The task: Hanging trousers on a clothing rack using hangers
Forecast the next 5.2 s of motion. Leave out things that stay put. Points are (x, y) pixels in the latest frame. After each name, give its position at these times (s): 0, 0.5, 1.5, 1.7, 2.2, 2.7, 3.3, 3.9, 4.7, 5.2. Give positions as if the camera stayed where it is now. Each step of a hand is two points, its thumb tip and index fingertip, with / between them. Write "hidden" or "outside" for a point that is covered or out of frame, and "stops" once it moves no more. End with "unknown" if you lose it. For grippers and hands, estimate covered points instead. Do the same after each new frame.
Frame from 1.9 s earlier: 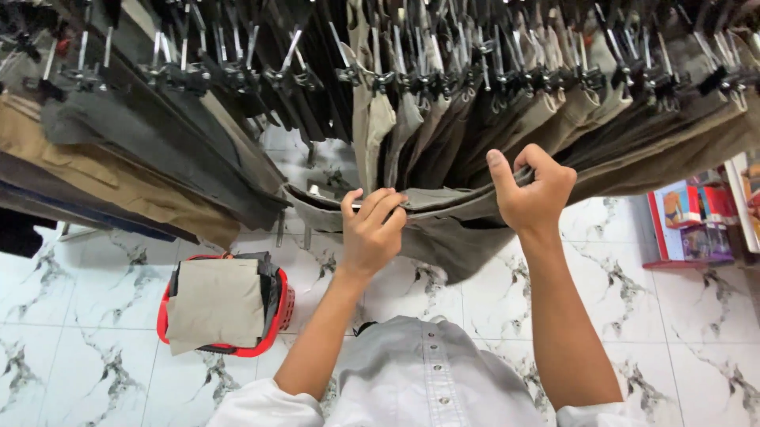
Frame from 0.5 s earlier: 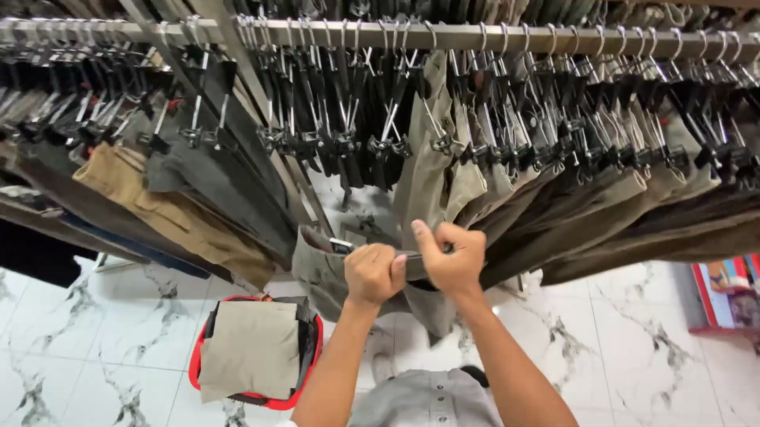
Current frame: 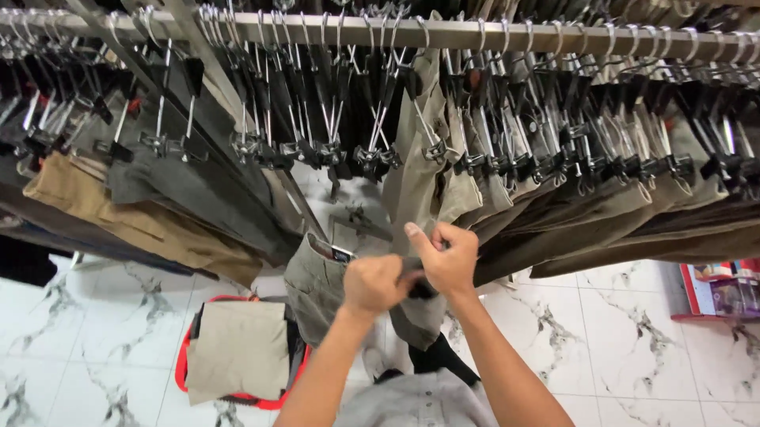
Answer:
olive-grey trousers: (368, 294) (383, 247) (352, 231) (343, 241) (357, 270) (480, 368) outside outside outside outside
black and metal clip hanger: (418, 97) (408, 118) (451, 108) (469, 137) (477, 208) (467, 273) (452, 293) (422, 282) (425, 268) (414, 258)
left hand: (424, 275)/(397, 272) (408, 221)/(403, 220) (390, 220)/(380, 223) (393, 235)/(377, 237) (426, 285)/(418, 273) (511, 349)/(500, 346) (516, 415)/(498, 406) (478, 399)/(460, 390) (486, 396)/(469, 391) (484, 378)/(469, 378)
right hand: (411, 226)/(443, 258) (426, 153)/(434, 126) (437, 133)/(432, 77) (450, 161)/(446, 110) (494, 245)/(487, 225) (661, 349)/(578, 358) (723, 386)/(640, 421) (602, 410)/(568, 368) outside/(537, 335) (500, 370)/(495, 368)

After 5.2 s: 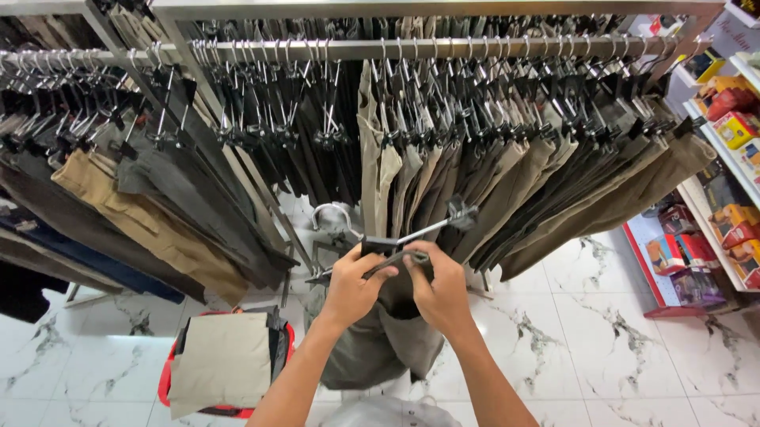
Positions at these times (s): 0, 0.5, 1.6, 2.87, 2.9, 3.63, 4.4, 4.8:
olive-grey trousers: (378, 332) (391, 305) (389, 323) (400, 314) (400, 315) (398, 318) (399, 326) (398, 329)
black and metal clip hanger: (378, 246) (390, 246) (393, 251) (372, 264) (372, 265) (377, 270) (361, 287) (359, 292)
left hand: (397, 265)/(388, 270) (409, 266)/(397, 266) (393, 275)/(380, 238) (381, 230)/(392, 251) (379, 229)/(390, 251) (383, 225)/(394, 257) (396, 225)/(401, 264) (398, 233)/(400, 265)
right hand: (409, 260)/(406, 260) (460, 229)/(446, 257) (438, 251)/(430, 220) (430, 235)/(439, 268) (431, 236)/(439, 269) (431, 243)/(432, 276) (413, 241)/(429, 270) (416, 240)/(429, 269)

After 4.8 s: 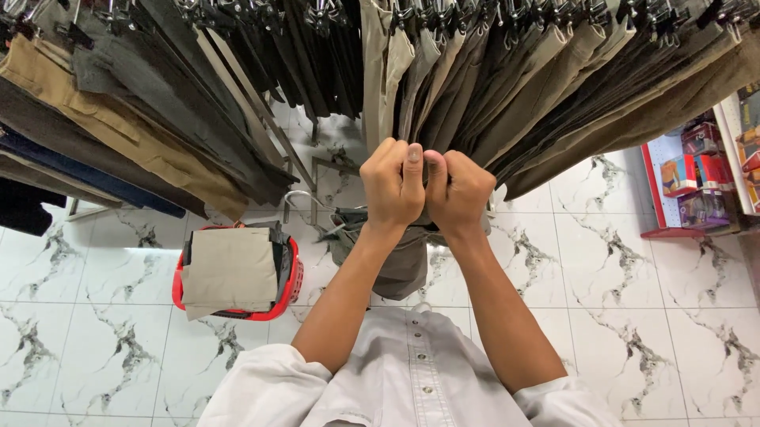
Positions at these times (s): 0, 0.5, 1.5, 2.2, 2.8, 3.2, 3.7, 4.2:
olive-grey trousers: (404, 249) (413, 239) (461, 222) (456, 209) (454, 200) (451, 202) (459, 211) (460, 213)
black and metal clip hanger: (362, 210) (382, 186) (470, 165) (476, 156) (487, 146) (487, 142) (493, 160) (503, 165)
left hand: (409, 141)/(409, 181) (385, 160)/(393, 155) (364, 198)/(342, 152) (325, 167)/(323, 182) (324, 140)/(323, 144) (320, 118)/(330, 108) (393, 197)/(374, 156) (416, 176)/(409, 160)
right hand: (428, 152)/(440, 186) (417, 195)/(415, 178) (571, 179)/(589, 168) (579, 169)/(591, 162) (589, 168)/(600, 158) (586, 162)/(594, 154) (582, 169)/(590, 161) (578, 162)/(587, 156)

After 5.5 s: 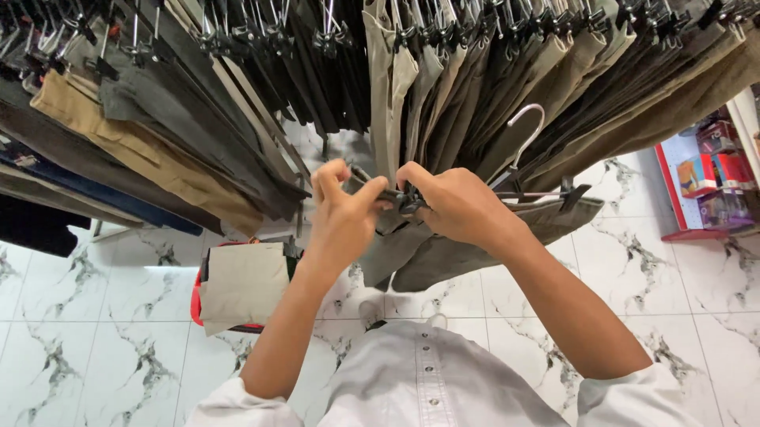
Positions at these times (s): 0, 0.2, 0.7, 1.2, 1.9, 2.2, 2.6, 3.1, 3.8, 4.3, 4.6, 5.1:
olive-grey trousers: (445, 247) (445, 246) (436, 238) (419, 247) (421, 251) (422, 245) (431, 237) (426, 240) (414, 241) (424, 252) (426, 252) (427, 230)
black and metal clip hanger: (499, 187) (505, 183) (507, 186) (488, 186) (490, 193) (495, 196) (505, 185) (503, 191) (476, 182) (485, 187) (490, 191) (477, 184)
left hand: (387, 198)/(382, 189) (383, 191)/(389, 194) (412, 193)/(405, 204) (400, 200)/(390, 208) (386, 197)/(375, 214) (364, 203)/(355, 220) (358, 188)/(378, 194) (382, 194)/(389, 194) (383, 202)/(388, 206) (388, 206)/(393, 213) (393, 205)/(401, 208) (382, 193)/(381, 197)
right hand: (422, 209)/(409, 187) (421, 206)/(412, 182) (445, 165)/(448, 182) (426, 201)/(418, 172) (424, 203)/(413, 185) (425, 199)/(404, 182) (426, 194)/(410, 177) (427, 164)/(435, 168) (423, 148)/(428, 185) (453, 141)/(436, 182) (445, 149)/(436, 194) (485, 198)/(499, 179)

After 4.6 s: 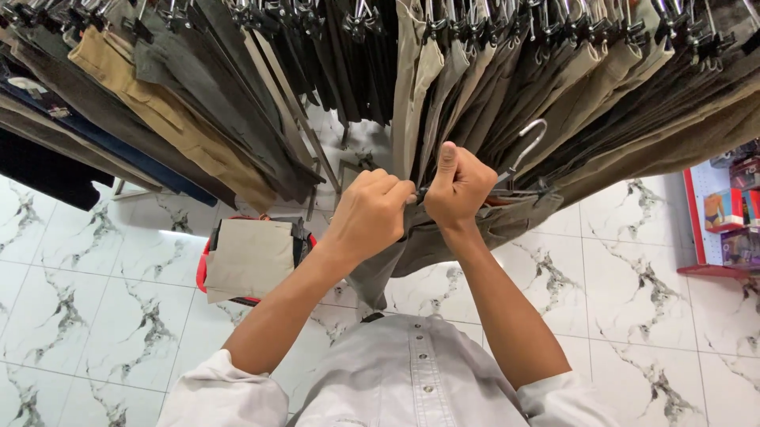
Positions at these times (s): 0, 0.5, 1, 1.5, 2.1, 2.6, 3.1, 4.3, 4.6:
olive-grey trousers: (425, 243) (429, 222) (465, 221) (491, 225) (455, 223) (427, 221) (424, 240) (497, 246) (474, 268)
black and metal clip hanger: (496, 190) (486, 183) (453, 162) (443, 166) (414, 163) (450, 169) (447, 209) (547, 226) (502, 223)
left hand: (399, 193)/(407, 197) (389, 179)/(388, 183) (420, 183)/(428, 143) (465, 180)/(445, 168) (427, 164)/(414, 169) (452, 178)/(445, 164) (380, 254)/(381, 250) (399, 266)/(401, 264) (394, 266)/(394, 264)
right hand: (457, 142)/(442, 186) (493, 198)/(509, 181) (468, 168)/(472, 158) (551, 204)/(605, 179) (526, 205)/(535, 191) (453, 175)/(450, 174) (447, 211)/(443, 199) (541, 227)/(536, 220) (507, 229)/(505, 223)

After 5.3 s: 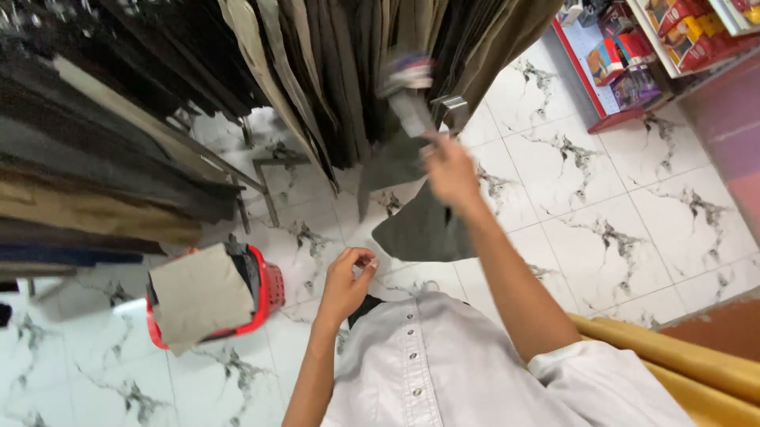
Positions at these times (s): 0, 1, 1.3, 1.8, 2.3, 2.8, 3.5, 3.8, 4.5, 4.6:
olive-grey trousers: (422, 196) (417, 187) (398, 207) (382, 197) (376, 211) (349, 204) (319, 215) (311, 249) (238, 234) (229, 222)
black and metal clip hanger: (431, 142) (438, 148) (392, 179) (397, 158) (385, 153) (300, 148) (289, 191) (311, 215) (208, 189) (220, 181)
left hand: (373, 263)/(375, 257) (370, 285)/(370, 281) (363, 273)/(364, 266) (336, 260)/(338, 252) (375, 188)/(359, 159) (304, 118)/(320, 132) (292, 171)/(298, 162) (321, 203)/(320, 183) (208, 165)/(202, 157) (222, 154)/(212, 142)
right hand: (436, 147)/(427, 134) (435, 151)/(432, 146) (399, 171)/(397, 172) (395, 161)/(394, 163) (391, 152)/(392, 149) (513, 142)/(484, 134) (504, 141)/(487, 141) (488, 145)/(472, 146) (315, 208)/(318, 192) (280, 229)/(284, 192)

